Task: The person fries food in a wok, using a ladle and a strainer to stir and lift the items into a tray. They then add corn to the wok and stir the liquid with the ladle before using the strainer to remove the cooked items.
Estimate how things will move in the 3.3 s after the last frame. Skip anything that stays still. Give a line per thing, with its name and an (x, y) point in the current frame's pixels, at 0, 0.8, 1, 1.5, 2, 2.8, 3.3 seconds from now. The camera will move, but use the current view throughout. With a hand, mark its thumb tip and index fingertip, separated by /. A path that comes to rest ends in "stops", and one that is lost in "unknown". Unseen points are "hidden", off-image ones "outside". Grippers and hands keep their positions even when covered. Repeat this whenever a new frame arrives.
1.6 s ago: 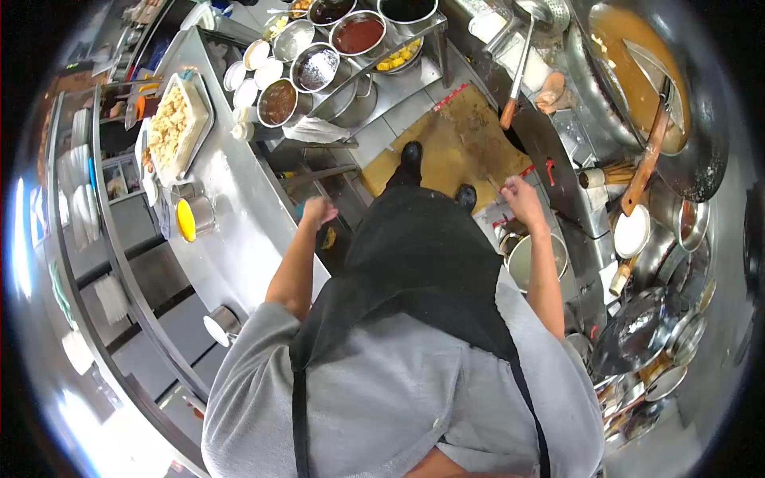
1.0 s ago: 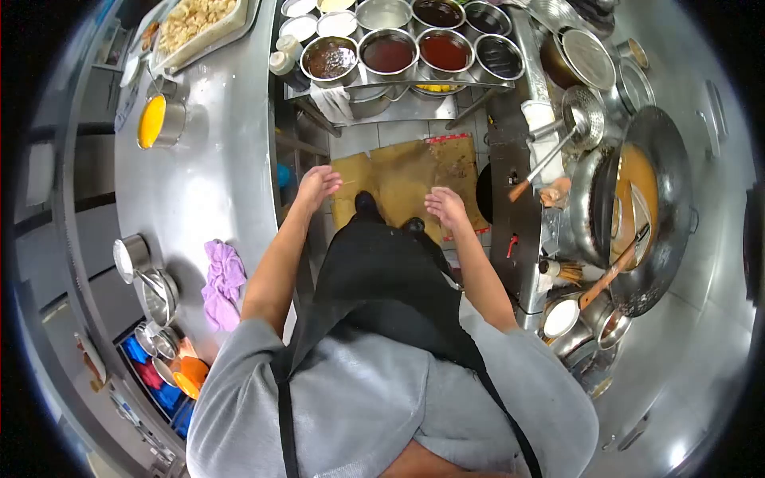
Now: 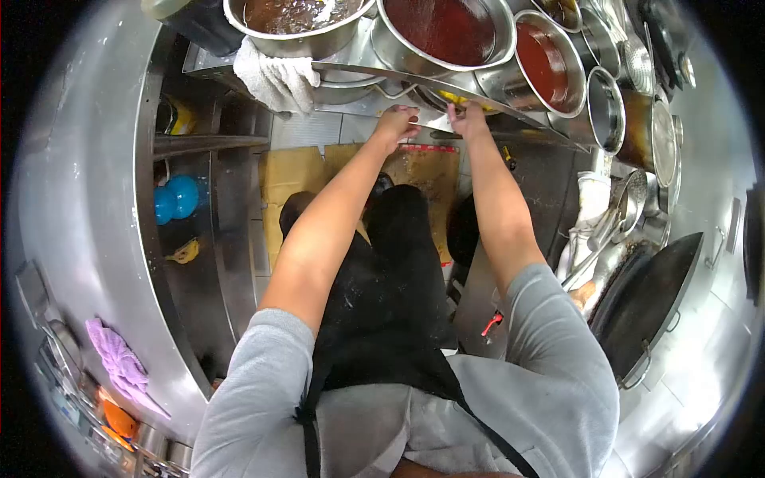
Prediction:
large steel bowl of corn pieces: (459, 99) (481, 110) (480, 117) (426, 215) (105, 422) hidden hidden
empty steel pot: hidden hidden hidden hidden hidden (445, 110) (420, 131)
left hand: (412, 111)/(416, 112) (431, 91)/(433, 101) (458, 94)/(455, 94) (394, 246)/(394, 238) (235, 397)/(226, 364) (49, 200)/(54, 161) (281, 272)/(287, 253)
right hand: (462, 100)/(459, 100) (481, 109)/(469, 101) (475, 117)/(467, 108) (427, 270)/(420, 265) (277, 402)/(283, 385) (440, 126)/(437, 125) (428, 168)/(428, 170)

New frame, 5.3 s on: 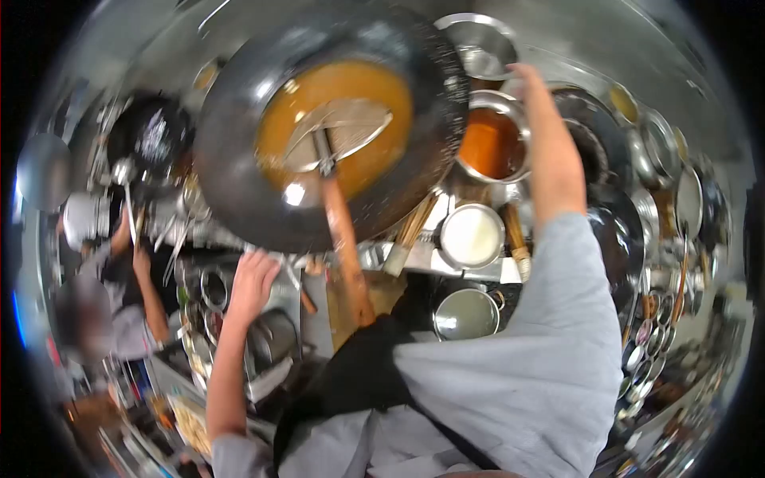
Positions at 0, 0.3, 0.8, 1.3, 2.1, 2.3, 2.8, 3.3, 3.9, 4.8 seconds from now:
mesh skimmer with a wooden handle: (330, 167) (330, 167) (321, 153) (447, 41) (483, 106) stops
round fine-mesh strainer with a wire handle: (200, 186) (200, 186) (200, 186) (200, 186) (205, 182) (205, 182) (174, 136) (444, 7) (473, 35) (474, 38)
long steel ladle with a wooden grip: (294, 281) (294, 281) (294, 281) (294, 281) (294, 281) (294, 281) (294, 281) (294, 281) (247, 257) (198, 208)
left hand: (277, 270)/(275, 265) (287, 267)/(284, 264) (297, 263)/(296, 263) (329, 254)/(325, 255) (178, 256)/(163, 250) (179, 266)/(177, 263) (162, 258)/(161, 258) (229, 293)/(233, 265) (290, 295)/(286, 299) (198, 390)/(193, 379)
right hand: (513, 65)/(513, 65) (430, 200)/(430, 191) (368, 260)/(377, 240) (465, 180)/(462, 179) (521, 155)/(524, 149) (386, 262)/(390, 254) (194, 300)/(201, 299) (430, 81)/(419, 79) (510, 74)/(522, 62) (265, 265)/(279, 270)

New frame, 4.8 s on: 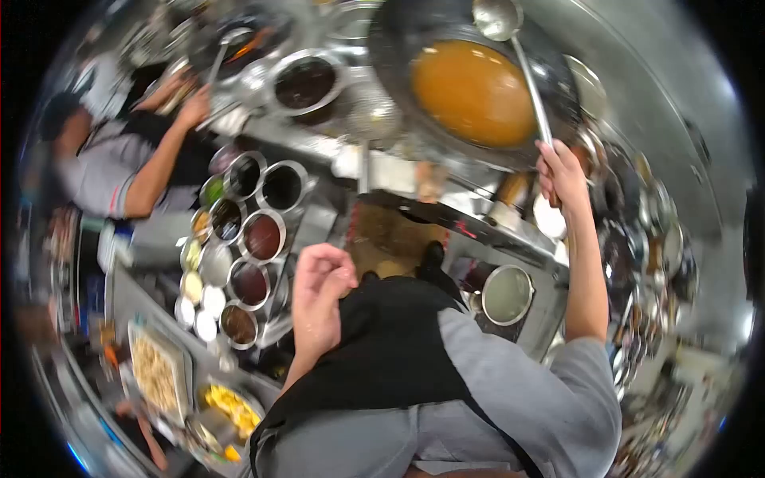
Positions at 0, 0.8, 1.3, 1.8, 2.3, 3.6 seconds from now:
long steel ladle with a wooden grip: (526, 74) (574, 107) (613, 110) (593, 97) (552, 113) (555, 112)
left hand: (346, 273)/(341, 253) (521, 177)/(519, 162) (534, 178)/(531, 157) (511, 176)/(505, 178) (514, 183)/(515, 167) (522, 176)/(512, 179)
right hand: (543, 144)/(542, 154) (599, 134)/(592, 132) (622, 124)/(617, 126) (608, 142)/(606, 147) (574, 136)/(566, 136) (564, 155)/(565, 158)

